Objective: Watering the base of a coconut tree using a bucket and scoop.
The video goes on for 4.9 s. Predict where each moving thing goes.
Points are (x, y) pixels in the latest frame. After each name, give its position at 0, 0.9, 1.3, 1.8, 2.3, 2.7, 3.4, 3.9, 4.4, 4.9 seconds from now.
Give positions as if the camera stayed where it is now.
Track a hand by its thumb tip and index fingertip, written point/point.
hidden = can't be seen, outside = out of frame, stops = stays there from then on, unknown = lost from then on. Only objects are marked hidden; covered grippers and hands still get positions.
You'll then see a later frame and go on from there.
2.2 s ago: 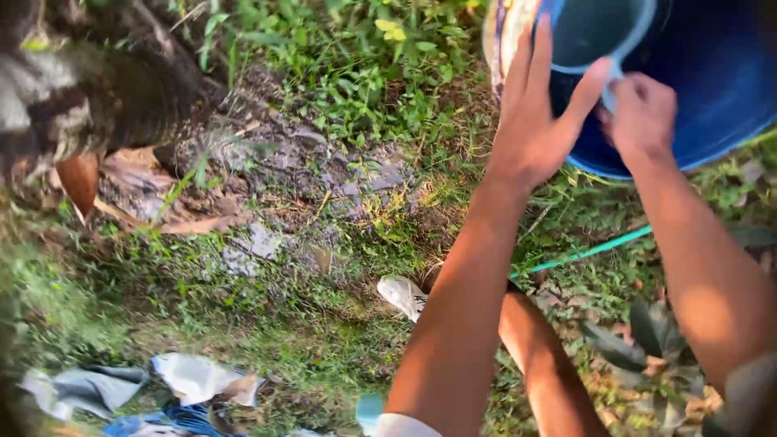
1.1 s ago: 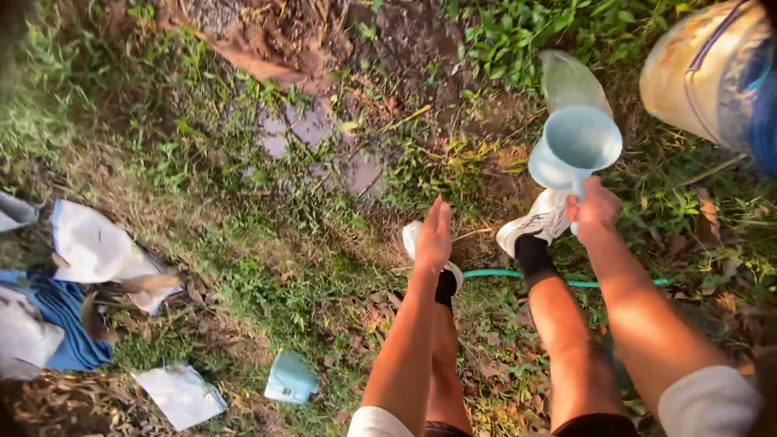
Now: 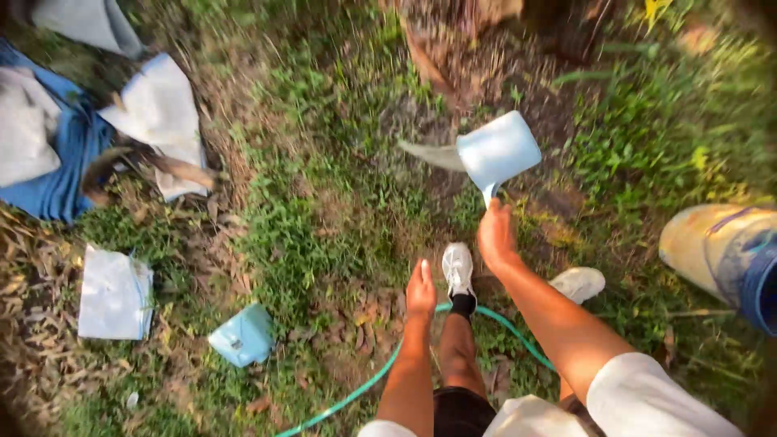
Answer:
light blue plastic scoop: (498, 151) (618, 186) (695, 192) (712, 215) (714, 221) outside outside outside outside outside
left hand: (425, 261)/(420, 257) (435, 229)/(431, 222) (499, 214)/(490, 211) (544, 217)/(523, 214) (536, 223)/(513, 219) (590, 290)/(563, 275) outside outside outside (593, 301)/(577, 289)
right hand: (491, 215)/(494, 206) (601, 225)/(617, 226) (675, 248)/(687, 249) (702, 258)/(699, 268) (705, 274)/(698, 279) (772, 382)/(771, 387) (773, 384)/outside (768, 347)/(753, 350) outside outside

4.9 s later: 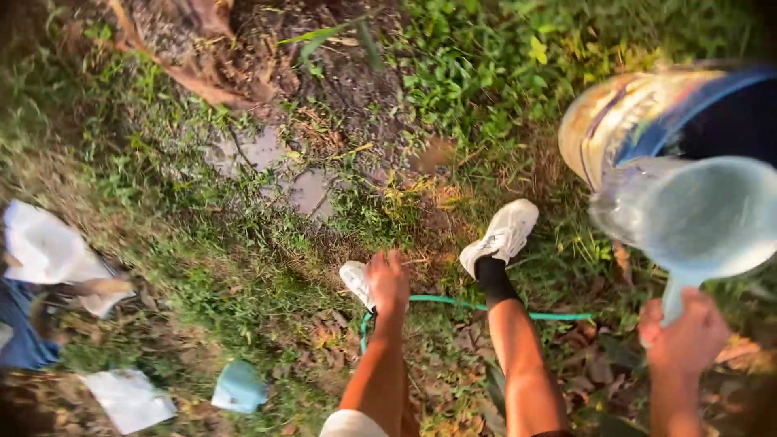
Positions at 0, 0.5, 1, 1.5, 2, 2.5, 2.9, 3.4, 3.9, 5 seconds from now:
light blue plastic scoop: (692, 218) (486, 94) (427, 141) (313, 84) (353, 134) (343, 78) (390, 54) (693, 168) (663, 208) (626, 177)
left hand: (399, 255)/(387, 247) (324, 182)/(337, 178) (291, 248)/(305, 249) (233, 160)/(240, 159) (291, 230)/(291, 230) (270, 177)/(270, 172) (289, 242)/(281, 240) (385, 222)/(372, 204) (659, 186)/(656, 123) (691, 168)/(689, 121)
right hand: (688, 287)/(675, 294) (505, 129)/(500, 139) (437, 150)/(437, 164) (323, 97)/(330, 110) (363, 150)/(361, 158) (338, 111)/(347, 116) (394, 127)/(397, 115) (590, 208)/(610, 210) (606, 226)/(613, 236) (596, 177)/(589, 179)

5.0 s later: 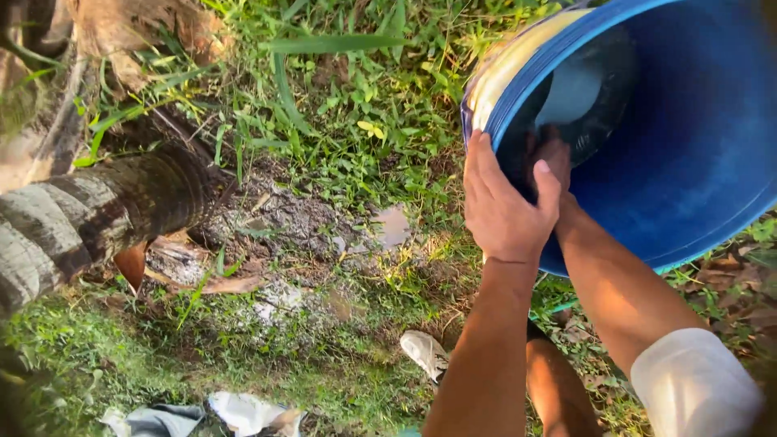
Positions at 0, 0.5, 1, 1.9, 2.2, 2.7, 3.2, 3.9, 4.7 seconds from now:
light blue plastic scoop: (568, 91) (571, 72) (670, 173) (335, 266) (353, 267) (314, 261) (340, 281) (215, 275) (620, 215)
left hand: (538, 163)/(475, 135) (555, 173)/(470, 137) (401, 353)/(368, 334) (355, 363)/(368, 363) (306, 368)/(317, 363) (297, 388)/(298, 377) (312, 391)/(313, 384) (311, 391)/(304, 388) (401, 343)/(365, 318)
right hand: (535, 127)/(536, 127) (604, 131)/(604, 155) outside (364, 278)/(371, 288) (370, 277)/(382, 289) (329, 273)/(340, 277) (345, 294)/(359, 301) (271, 308)/(256, 302) (571, 288)/(593, 280)

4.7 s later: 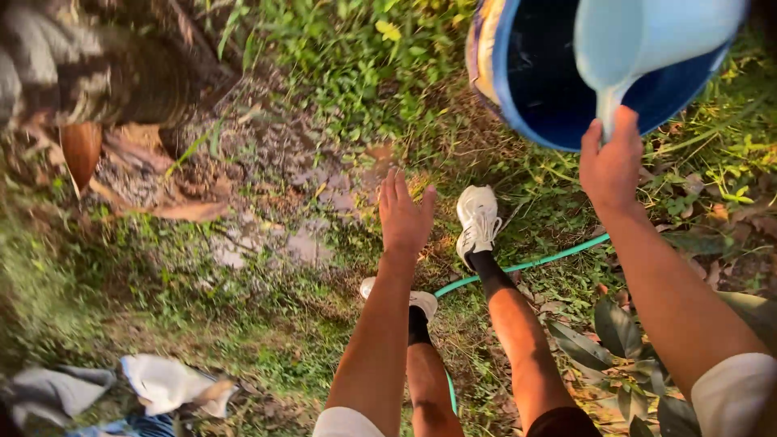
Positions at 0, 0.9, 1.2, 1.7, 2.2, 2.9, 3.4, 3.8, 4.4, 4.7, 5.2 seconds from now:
light blue plastic scoop: (649, 34) (592, 38) (572, 36) (567, 3) outside (530, 104) (310, 166) (342, 176) (244, 152) (311, 169) (305, 177)
left hand: (431, 188)/(396, 170) outside outside outside outside (363, 268)/(352, 268) (292, 251)/(290, 249) (313, 290)/(316, 291) (234, 263)/(241, 253) (307, 277)/(314, 272) (285, 286)/(297, 281)
right hand: (595, 120)/(614, 109) (540, 91)/(553, 79) (513, 87)/(535, 72) (536, 33)/(534, 51) (627, 1)/(615, 31) (591, 154)/(587, 171) (335, 171)/(342, 181) (353, 173)/(360, 183) (259, 156)/(270, 161) (328, 178)/(331, 181) (316, 189)/(327, 196)

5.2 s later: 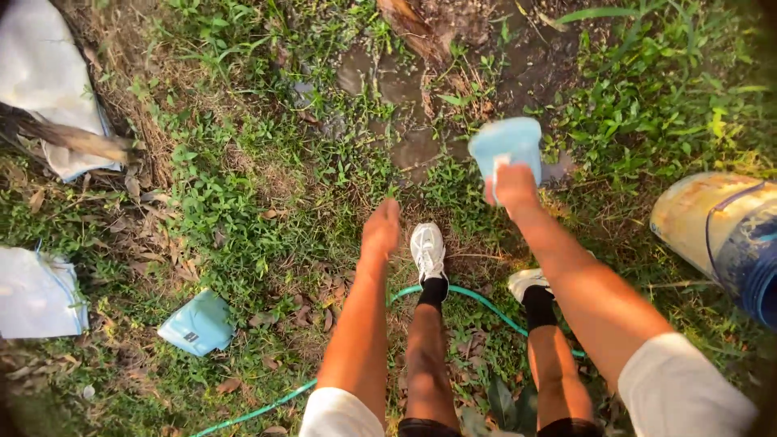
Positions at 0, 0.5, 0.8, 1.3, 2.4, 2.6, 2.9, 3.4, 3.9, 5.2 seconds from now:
light blue plastic scoop: (506, 147) (587, 119) (664, 213) (700, 294) (698, 278) (681, 274) (642, 259) (681, 246) (693, 233) (606, 204)
left hand: (395, 201)/(387, 199) (395, 215)/(389, 216) (417, 229)/(408, 225) (559, 284)/(536, 251) outside outside (769, 277)/outside (769, 277)/outside (776, 275)/outside (557, 216)/(517, 199)
right hand: (498, 163)/(498, 180) (533, 201)/(552, 187) (587, 261)/(605, 256) (621, 325)/(633, 322) (672, 273)/(666, 279) (653, 253)/(652, 265) (609, 240)/(619, 252) (655, 243)/(648, 243) (676, 249)/(666, 245) (608, 244)/(591, 250)

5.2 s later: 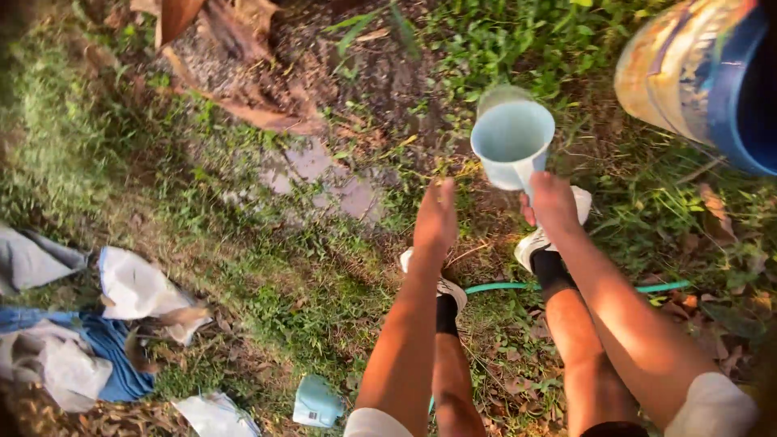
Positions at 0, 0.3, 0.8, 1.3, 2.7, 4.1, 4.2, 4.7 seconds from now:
light blue plastic scoop: (512, 141) (482, 143) (392, 165) (355, 151) (500, 163) (666, 187) stops
blue bucket with worn yellowish label: (710, 75) (710, 75) (710, 75) (710, 75) (710, 75) (731, 138) (735, 129) (559, 69)
left hand: (449, 182)/(431, 181) (412, 200)/(405, 196) (301, 233)/(309, 241) (299, 203)/(311, 208) (379, 252)/(373, 251) (712, 140)/(687, 124) (682, 127)/(657, 118) (489, 143)/(488, 143)
right hand: (537, 174)/(528, 187) (510, 169)/(503, 180) (419, 177)/(423, 187) (397, 177)/(400, 187) (498, 208)/(515, 203) outside outside (720, 106)/(739, 96)

